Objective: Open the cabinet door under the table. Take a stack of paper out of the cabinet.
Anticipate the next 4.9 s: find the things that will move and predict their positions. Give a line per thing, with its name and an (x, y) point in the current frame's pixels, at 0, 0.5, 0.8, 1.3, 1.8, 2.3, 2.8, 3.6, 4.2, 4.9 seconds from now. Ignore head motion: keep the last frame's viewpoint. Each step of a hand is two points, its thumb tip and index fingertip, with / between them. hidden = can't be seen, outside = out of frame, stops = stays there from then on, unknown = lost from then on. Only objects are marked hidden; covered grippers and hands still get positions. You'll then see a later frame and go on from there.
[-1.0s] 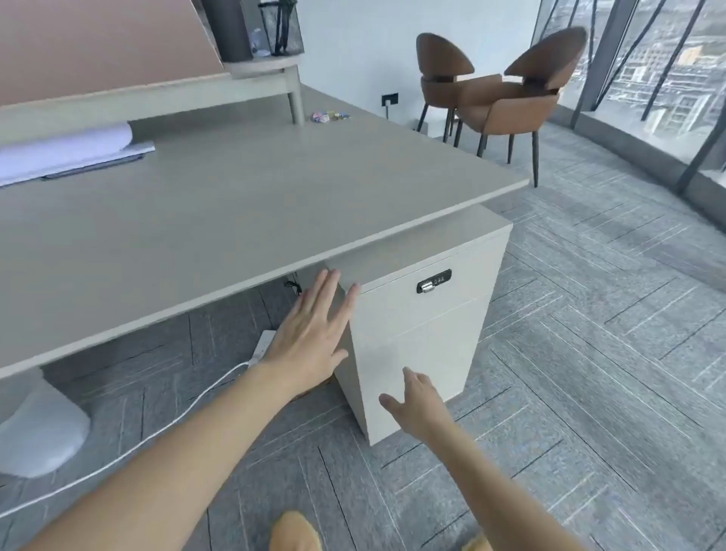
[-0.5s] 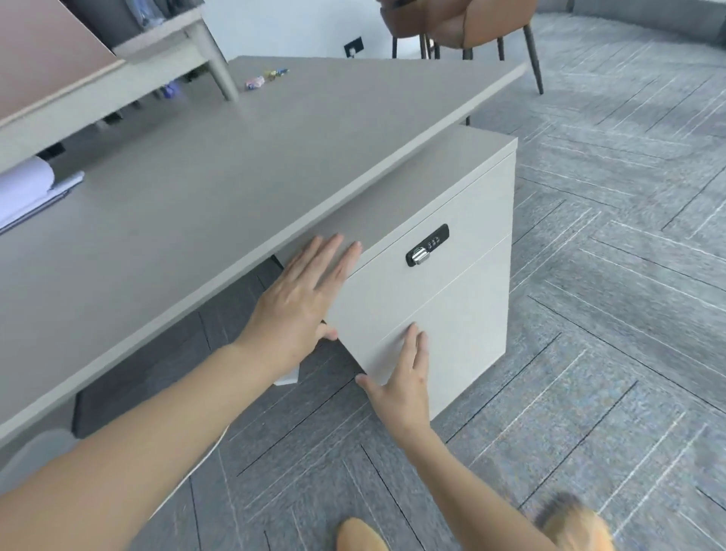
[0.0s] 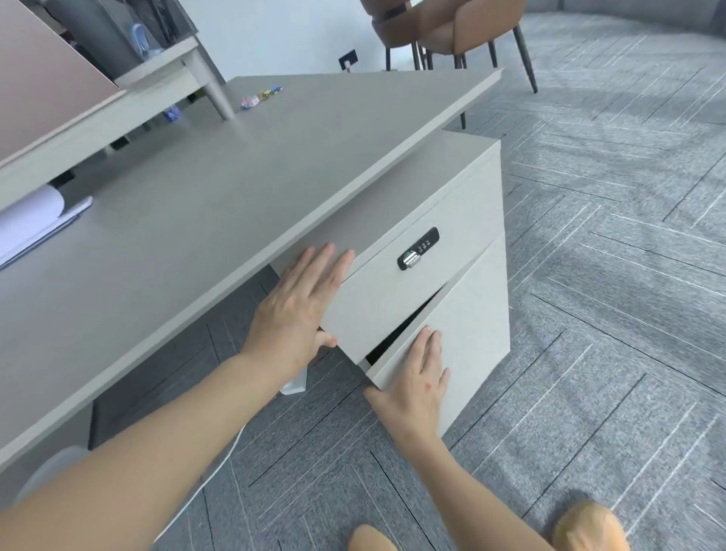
grey cabinet door: (456, 335) (514, 338) (565, 343) (598, 330) stops
stack of white paper: hidden (419, 348) (419, 348) (419, 348) (419, 348) (419, 348) (419, 348) (421, 342) (450, 366) (464, 371)
left hand: (333, 344)/(345, 250) (343, 342)/(343, 249) (358, 349)/(341, 251) (364, 342)/(340, 250) (427, 398)/(393, 313) (456, 423)/(450, 426) (444, 394)/(439, 404) (429, 388)/(424, 395) (451, 410)/(435, 420) (460, 401)/(455, 409)
right hand: (368, 388)/(430, 328) (507, 454)/(545, 370) (659, 423)/(665, 368) (649, 350)/(700, 285) (610, 379)/(634, 324) (506, 389)/(521, 373) (482, 371)/(486, 364) (463, 353)/(464, 339) (495, 374)/(501, 380) (487, 368)/(496, 374)

